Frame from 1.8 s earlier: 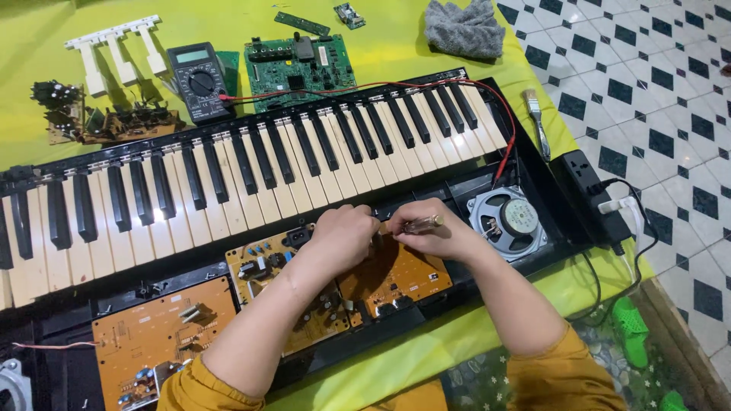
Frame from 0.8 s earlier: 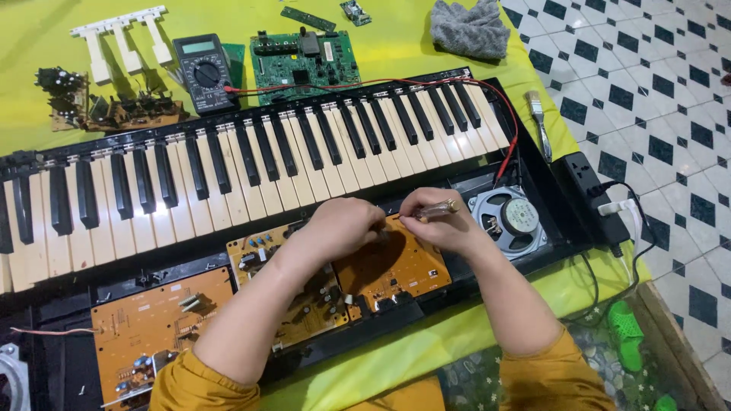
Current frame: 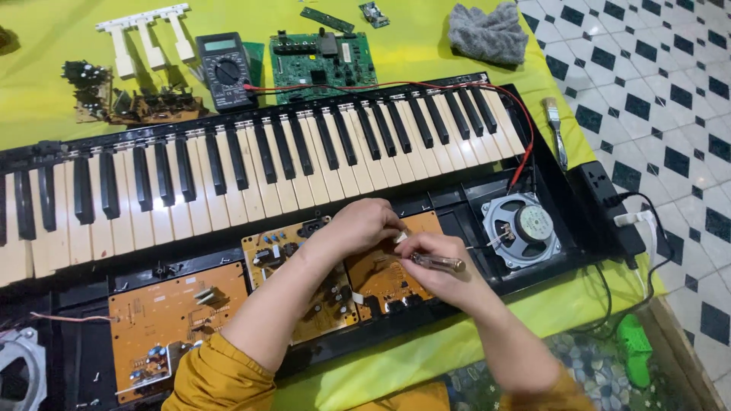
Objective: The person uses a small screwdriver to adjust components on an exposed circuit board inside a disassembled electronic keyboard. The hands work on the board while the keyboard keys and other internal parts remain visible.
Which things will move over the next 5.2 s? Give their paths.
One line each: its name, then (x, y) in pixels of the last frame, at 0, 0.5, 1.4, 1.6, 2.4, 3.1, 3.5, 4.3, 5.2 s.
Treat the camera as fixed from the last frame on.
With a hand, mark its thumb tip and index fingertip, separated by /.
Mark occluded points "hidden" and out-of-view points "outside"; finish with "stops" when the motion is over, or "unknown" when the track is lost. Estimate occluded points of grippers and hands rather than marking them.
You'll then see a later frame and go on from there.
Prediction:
small clear-handled screwdriver: (433, 261) (422, 264) (431, 259) (419, 265) (426, 261) (398, 250) (399, 254) (407, 249) (410, 247)
left hand: (401, 232)/(404, 230) (401, 230)/(399, 225) (400, 229)/(393, 226) stops
right hand: (404, 259)/(402, 257) (400, 257)/(397, 257) (407, 258)/(403, 258) (398, 262)/(394, 260) (402, 259)/(398, 259) (378, 259)/(379, 257) (378, 256)/(379, 256) (381, 256)/(380, 254) (387, 253)/(386, 253)

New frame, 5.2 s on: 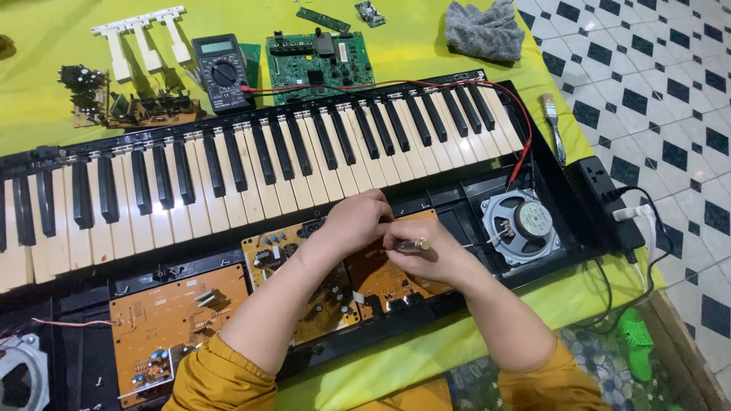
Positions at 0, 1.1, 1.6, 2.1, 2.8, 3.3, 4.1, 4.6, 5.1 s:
small clear-handled screwdriver: (409, 245) (398, 256) (400, 257) (401, 254) (402, 258) (404, 258) (409, 260) (408, 258) (402, 265)
right hand: (386, 251)/(386, 251) (377, 262)/(375, 259) (377, 261)/(377, 259) (380, 261)/(378, 258) (380, 262)/(384, 260) (382, 263)/(384, 259) (383, 265)/(383, 266) (390, 266)/(392, 262) (386, 271)/(388, 268)

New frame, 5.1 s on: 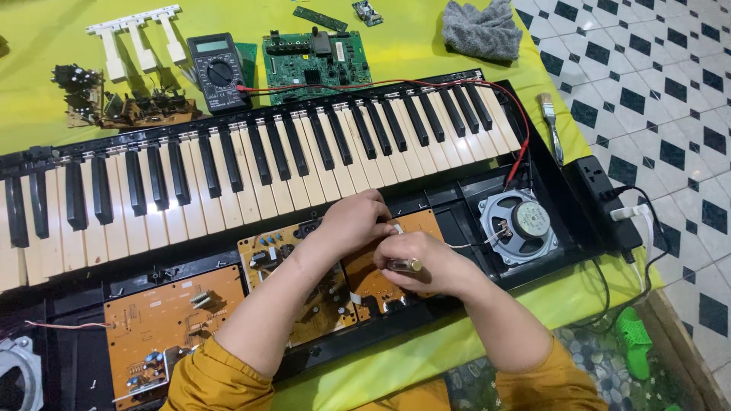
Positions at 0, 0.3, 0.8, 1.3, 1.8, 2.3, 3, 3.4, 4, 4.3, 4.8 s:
small clear-handled screwdriver: (400, 265) (399, 266) (400, 266) (407, 262) (416, 266) stops
right hand: (383, 272)/(386, 268) (381, 269)/(383, 269) (382, 272)/(384, 270) (388, 266)/(391, 267) (396, 266)/(394, 265) (399, 268)/(400, 267) (395, 268)/(393, 268) (397, 269)/(397, 267) (395, 268)/(393, 268) (400, 266)/(400, 266) (399, 270)/(399, 269)

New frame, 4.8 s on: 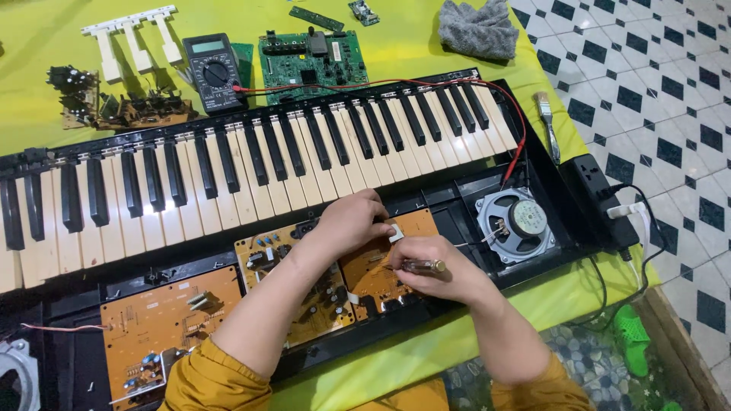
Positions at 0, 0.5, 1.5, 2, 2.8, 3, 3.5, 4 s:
right hand: (396, 269)/(396, 268) (396, 268)/(396, 269) (398, 270)/(399, 272) (389, 274)/(390, 275) (389, 275)/(391, 276) (395, 273)/(398, 274) (385, 279)/(388, 280) (387, 277)/(389, 278)

